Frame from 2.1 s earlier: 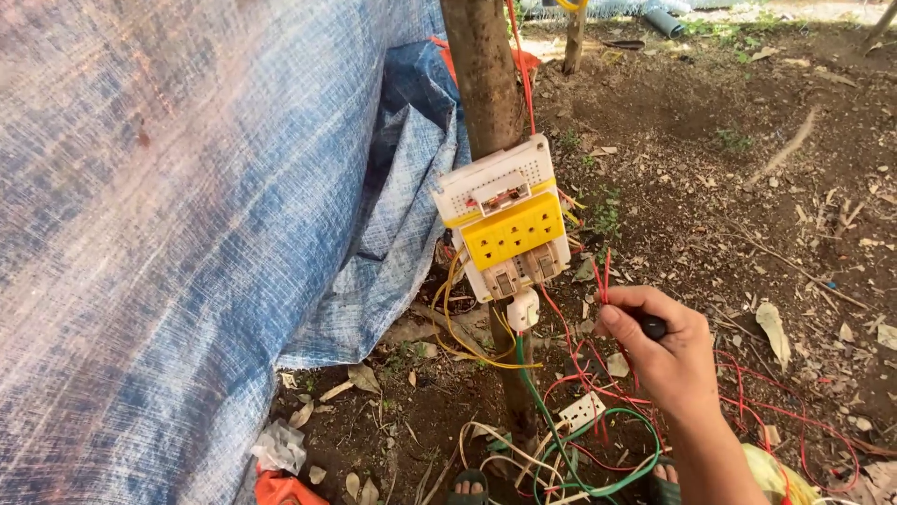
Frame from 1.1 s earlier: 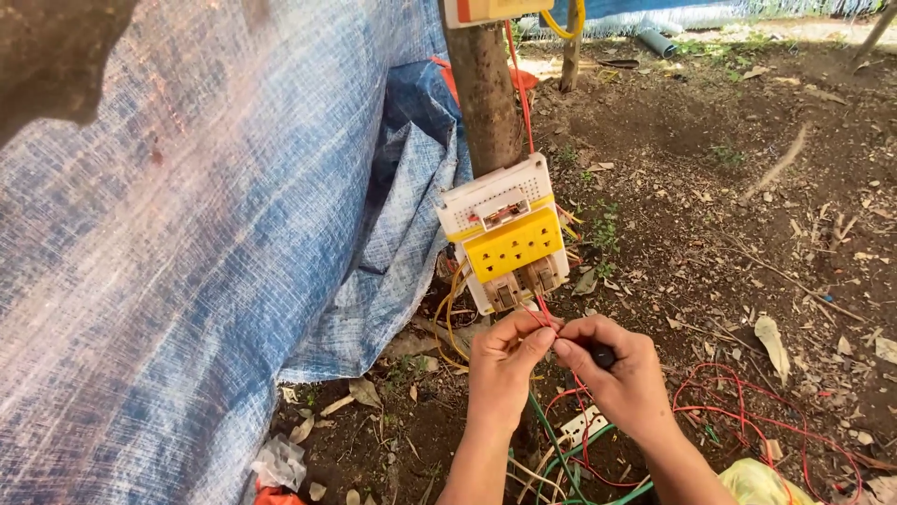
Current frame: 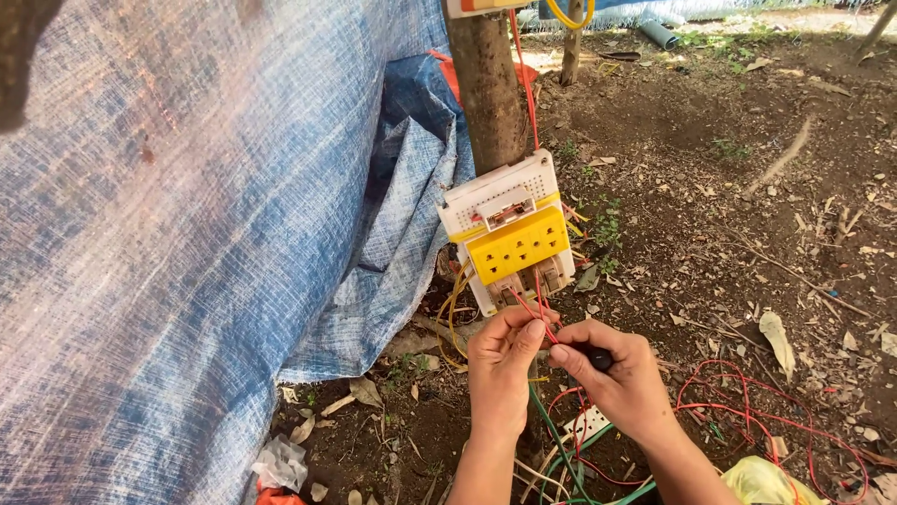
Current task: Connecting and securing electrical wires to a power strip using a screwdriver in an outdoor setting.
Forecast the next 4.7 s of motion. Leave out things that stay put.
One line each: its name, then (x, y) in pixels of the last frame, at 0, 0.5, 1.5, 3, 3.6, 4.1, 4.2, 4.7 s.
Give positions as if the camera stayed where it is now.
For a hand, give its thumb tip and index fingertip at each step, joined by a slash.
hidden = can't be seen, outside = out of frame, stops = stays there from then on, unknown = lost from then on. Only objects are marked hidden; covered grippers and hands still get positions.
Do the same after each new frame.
red twin-core wire: (544, 324) (533, 324) (568, 337) (565, 352) (539, 318) (568, 279) (566, 262) (561, 255)
black-handled screwdriver: (598, 359) (592, 362) (621, 352) (649, 348) (608, 328) (589, 231) (581, 224) (567, 218)
left hand: (545, 330)/(544, 318) (533, 327)/(537, 317) (573, 348)/(571, 347) (530, 335)/(530, 327) (501, 312)/(491, 295) (554, 270)/(552, 261) (546, 264)/(548, 261) (541, 253)/(546, 257)
right hand: (555, 355)/(551, 347) (549, 360)/(547, 347) (572, 343)/(569, 336) (607, 332)/(613, 313) (560, 306)/(562, 286) (571, 217)/(559, 209) (567, 212)/(555, 207) (559, 203)/(545, 202)

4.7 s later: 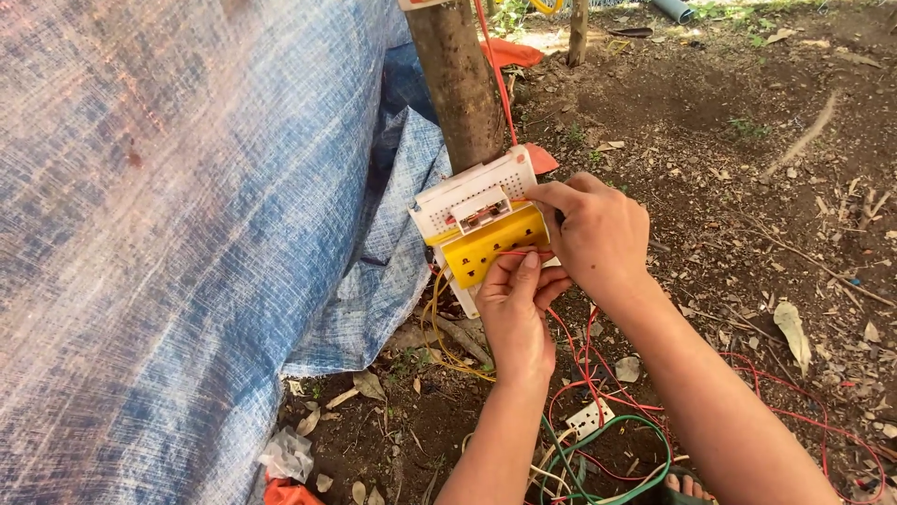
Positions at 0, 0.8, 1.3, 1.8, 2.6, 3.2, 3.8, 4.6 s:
red twin-core wire: (551, 257) (536, 258) (544, 252) (540, 236) (515, 261) (499, 252) (477, 255) (466, 261)
black-handled screwdriver: (558, 217) (558, 208) (567, 203) (555, 192) (547, 216) (559, 225) (550, 250) (554, 330)
left hand: (530, 255)/(535, 259) (515, 258)/(522, 258) (526, 258)/(533, 253) (522, 243)/(527, 240) (472, 242)/(472, 240) (459, 245)/(467, 234) (436, 241)/(445, 232) (413, 240)/(412, 231)
right hand: (549, 202)/(534, 201) (547, 206)/(536, 200) (556, 199)/(543, 192) (545, 185)/(535, 179) (526, 207)/(521, 199) (530, 211)/(530, 193) (526, 237)/(522, 211) (520, 316)/(517, 289)

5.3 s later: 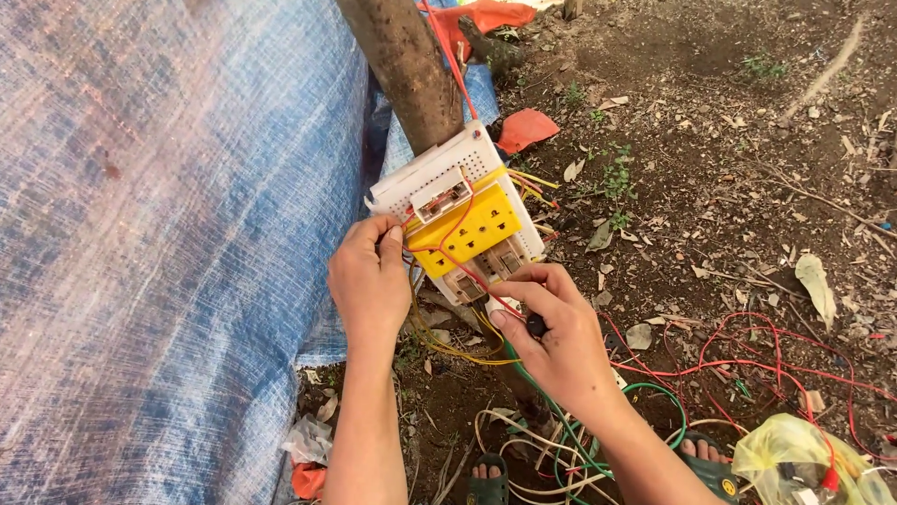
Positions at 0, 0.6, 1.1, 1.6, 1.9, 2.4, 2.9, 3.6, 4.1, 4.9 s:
red twin-core wire: (440, 251) (446, 254) (447, 254) (449, 257) (448, 257) (441, 258) (448, 258) (445, 262) (495, 285) (517, 293)
black-handled screwdriver: (534, 324) (533, 325) (530, 328) (526, 324) (503, 329) (494, 334) (535, 249) (529, 250) (566, 328) (585, 337)
left hand: (389, 233)/(400, 229) (397, 237)/(401, 234) (400, 237)/(407, 234) (408, 234)/(409, 235) (403, 234)/(408, 233) (397, 232)/(407, 231) (405, 231)/(415, 234) (399, 241)/(407, 244) (495, 312)/(495, 305) (526, 321)/(519, 315)
right hand: (493, 312)/(488, 290) (494, 317)/(487, 295) (491, 315)/(485, 294) (490, 312)/(484, 280) (478, 317)/(471, 272) (474, 319)/(465, 266) (501, 230)/(506, 188) (505, 233)/(502, 188) (515, 323)/(508, 299) (528, 330)/(538, 323)

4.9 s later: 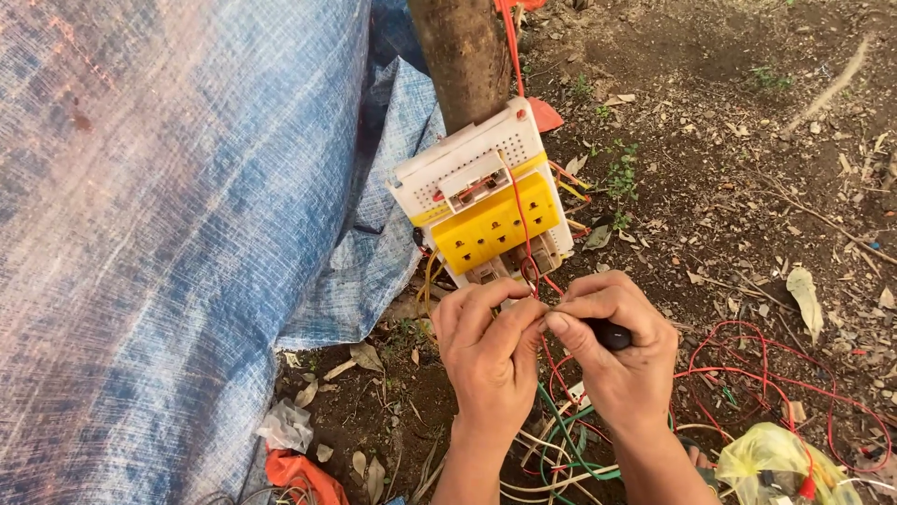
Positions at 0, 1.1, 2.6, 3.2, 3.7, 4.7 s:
red twin-core wire: (540, 283) (538, 287) (537, 298) (537, 299) (536, 298) (484, 248)
black-handled screwdriver: (608, 334) (613, 334) (618, 328) hidden hidden (624, 343)
left hand: (549, 314)/(543, 307) (542, 313)/(537, 303) (536, 320)/(534, 308) (527, 323)/(531, 314) (528, 322)/(533, 312) (426, 226)/(424, 219)
right hand: (548, 323)/(559, 316) (555, 321)/(556, 309) (572, 320)/(564, 320) (561, 321)/(566, 319) (561, 320)/(568, 318) (572, 315)/(577, 289)

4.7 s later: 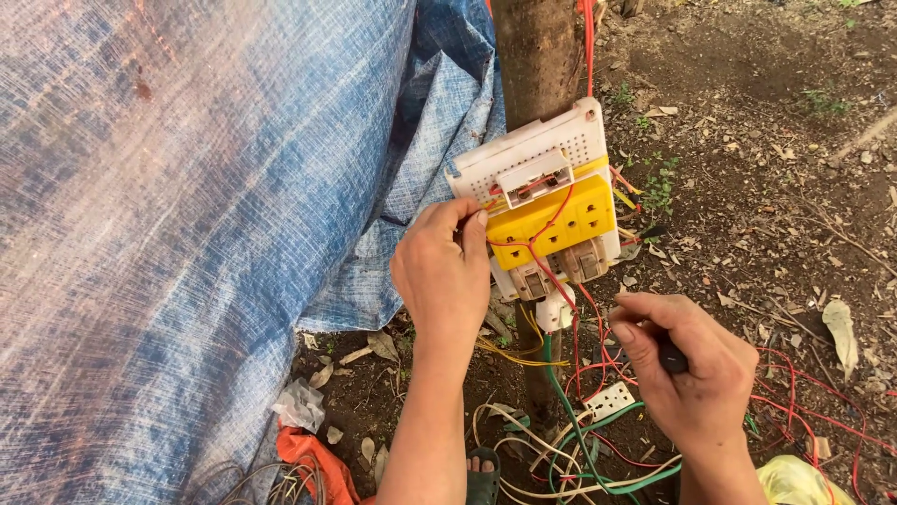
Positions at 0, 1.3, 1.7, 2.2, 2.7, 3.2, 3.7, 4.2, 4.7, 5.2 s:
red twin-core wire: (531, 247) (524, 246) (523, 246) (526, 246) (526, 242) (519, 246) (511, 245) (512, 245) (514, 246) (547, 256)
black-handled screwdriver: (671, 356) (645, 348) (631, 346) hidden hidden hidden hidden hidden hidden hidden
left hand: (474, 220)/(472, 213) (473, 213)/(474, 211) (474, 215)/(473, 208) (482, 208)/(485, 214) (484, 207)/(486, 213) (486, 204)/(488, 214) (481, 204)/(483, 216) (482, 201)/(485, 213) (482, 207)/(482, 215) (521, 253)/(530, 253)
right hand: (616, 323)/(625, 297) (598, 322)/(598, 300) (589, 328)/(589, 301) (566, 284)/(571, 258) (550, 233)/(579, 187) (541, 242)/(567, 187) (543, 242)/(564, 189) (542, 243)/(565, 190) (541, 243)/(563, 193) (562, 263)/(576, 223)

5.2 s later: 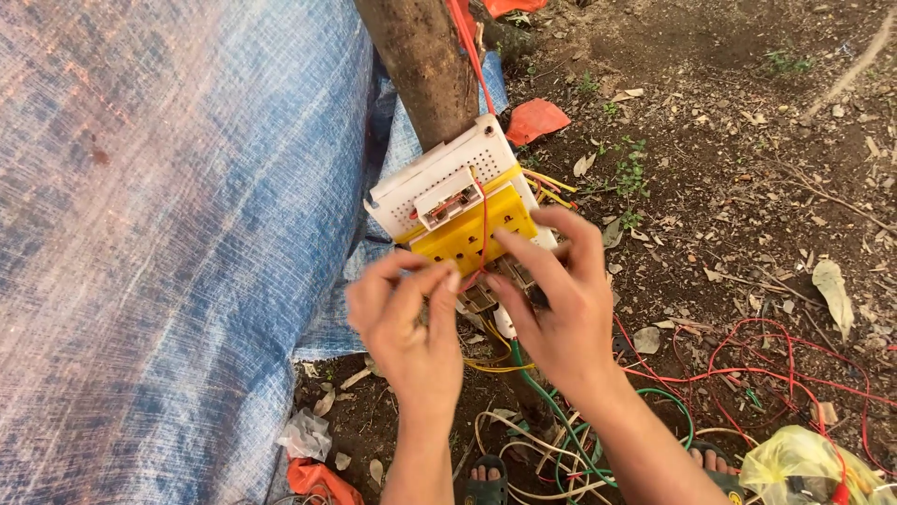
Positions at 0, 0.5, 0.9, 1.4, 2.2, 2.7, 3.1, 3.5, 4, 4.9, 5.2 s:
red twin-core wire: (476, 271) (503, 285) (519, 295) (489, 268) (464, 262) (463, 263) (460, 261) stops
black-handled screwdriver: hidden (584, 335) (598, 326) (625, 328) (613, 337) (606, 340) (605, 342) (604, 344) (600, 344) hidden hidden
left hand: (449, 271)/(457, 270) (523, 313)/(521, 300) (525, 311)/(518, 314) (451, 277)/(454, 283) (410, 251)/(410, 262) (410, 247)/(408, 252) (409, 247)/(407, 248) (413, 239)/(412, 231) (416, 238)/(416, 234) (415, 235)/(419, 240) (420, 233)/(421, 239)
right hand: (496, 274)/(497, 235) (527, 315)/(533, 309) (544, 317)/(549, 307) (568, 303)/(575, 279) (554, 317)/(555, 301) (549, 321)/(548, 305) (547, 324)/(546, 307) (544, 326)/(544, 310) (539, 327)/(538, 310) (479, 263)/(490, 202) (483, 261)/(490, 203)

